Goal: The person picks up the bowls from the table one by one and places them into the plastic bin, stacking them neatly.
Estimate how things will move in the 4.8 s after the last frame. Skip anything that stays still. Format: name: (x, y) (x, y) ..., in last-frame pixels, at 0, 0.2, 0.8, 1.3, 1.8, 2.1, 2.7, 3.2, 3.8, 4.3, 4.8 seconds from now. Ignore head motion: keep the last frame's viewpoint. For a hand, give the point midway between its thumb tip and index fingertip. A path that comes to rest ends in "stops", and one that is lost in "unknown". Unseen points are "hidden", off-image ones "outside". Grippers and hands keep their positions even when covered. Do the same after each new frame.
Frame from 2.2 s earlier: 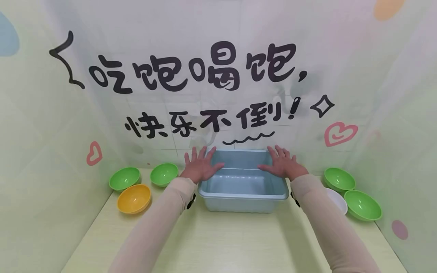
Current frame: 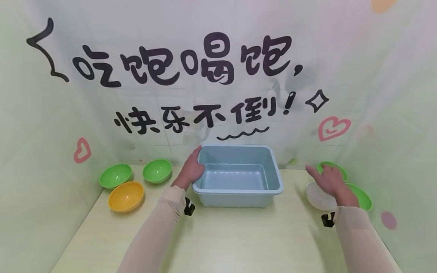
white bowl: (321, 196) (321, 196) (321, 196) (321, 195) (316, 195) (316, 194) (315, 194) (314, 193) (314, 182) (311, 171) (307, 156)
right hand: (309, 167) (310, 175) (310, 190) (308, 193) (303, 189) (303, 188) (303, 190) (302, 189) (303, 180) (300, 168) (296, 153)

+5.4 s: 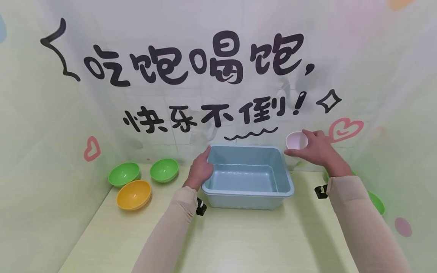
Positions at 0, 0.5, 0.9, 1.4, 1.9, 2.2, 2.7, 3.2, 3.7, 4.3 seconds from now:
white bowl: (300, 144) (289, 141) (273, 143) (263, 142) (253, 148) (250, 150) (247, 153) (245, 154) (244, 160) (241, 165)
right hand: (288, 141) (277, 139) (261, 141) (251, 141) (241, 147) (238, 149) (235, 152) (233, 155) (232, 162) (230, 167)

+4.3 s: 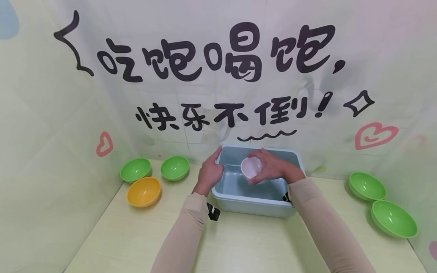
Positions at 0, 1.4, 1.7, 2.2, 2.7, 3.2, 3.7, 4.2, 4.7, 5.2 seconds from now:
white bowl: (255, 168) (259, 181) stops
right hand: (243, 170) (249, 180) (252, 182) (252, 182) (253, 182) (254, 178) (253, 174) (252, 166) (252, 158) (254, 154)

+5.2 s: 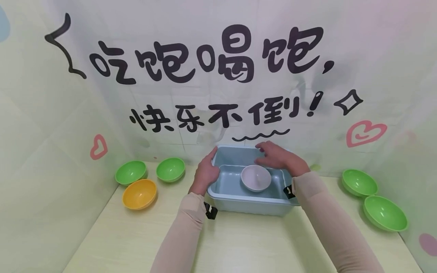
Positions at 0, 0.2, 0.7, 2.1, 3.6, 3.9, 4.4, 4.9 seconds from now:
right hand: (249, 154) (249, 152) (260, 149) (303, 155) (355, 185) (361, 189) (366, 194) (366, 198)

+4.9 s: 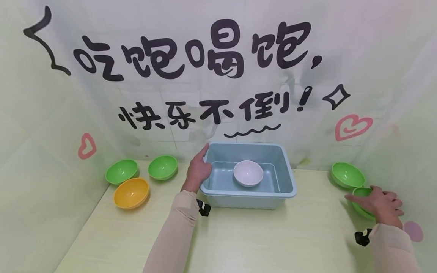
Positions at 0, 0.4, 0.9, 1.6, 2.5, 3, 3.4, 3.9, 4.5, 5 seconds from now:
green bowl: (370, 204) (370, 204) (369, 204) (369, 204) (369, 205) (371, 197) (375, 190) (377, 179) (371, 164) (357, 157)
right hand: (354, 190) (353, 192) (352, 194) (353, 195) (353, 194) (357, 186) (363, 179) (365, 168) (356, 155) (338, 150)

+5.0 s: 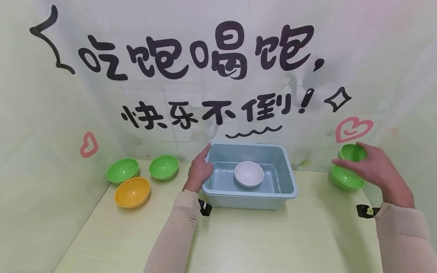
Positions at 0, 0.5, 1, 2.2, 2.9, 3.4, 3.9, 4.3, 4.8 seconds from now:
green bowl: (358, 159) (342, 150) (327, 151) (295, 144) (275, 142) (264, 142) (259, 145) (255, 152) (251, 156)
right hand: (338, 152) (322, 144) (309, 145) (278, 140) (260, 141) (249, 142) (244, 145) (240, 152) (237, 158)

